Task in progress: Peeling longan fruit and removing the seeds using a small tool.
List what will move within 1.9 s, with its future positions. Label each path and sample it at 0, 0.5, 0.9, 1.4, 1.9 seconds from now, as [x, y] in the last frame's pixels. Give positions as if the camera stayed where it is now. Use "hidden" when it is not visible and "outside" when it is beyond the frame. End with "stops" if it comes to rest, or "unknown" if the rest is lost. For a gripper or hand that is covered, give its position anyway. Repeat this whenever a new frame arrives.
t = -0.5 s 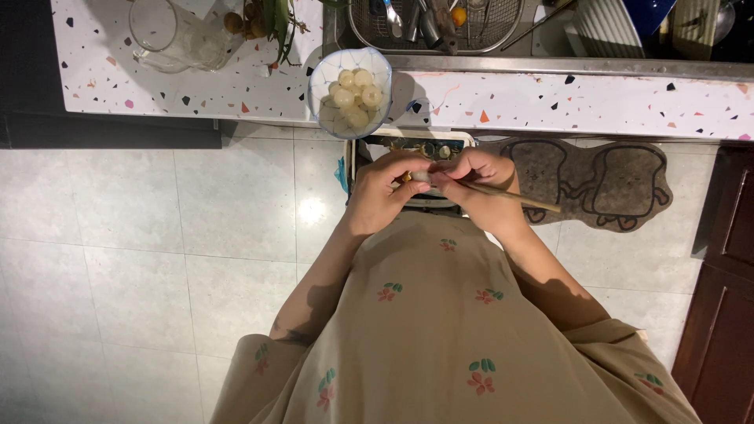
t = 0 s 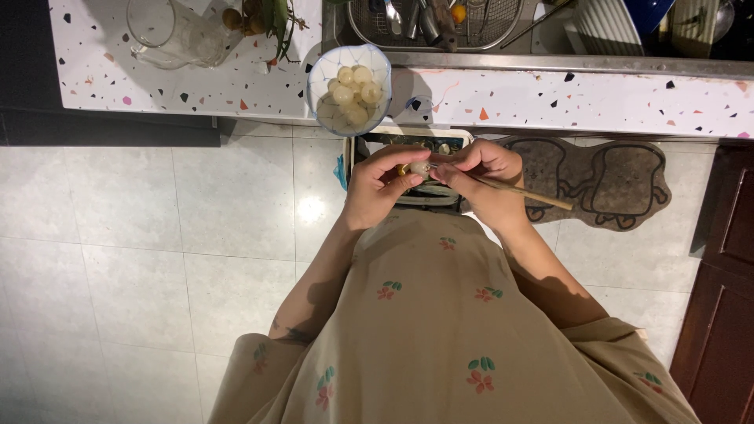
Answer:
thin wooden-handled pitting tool: [504, 187] [495, 188] [490, 185] [488, 190] [501, 173]

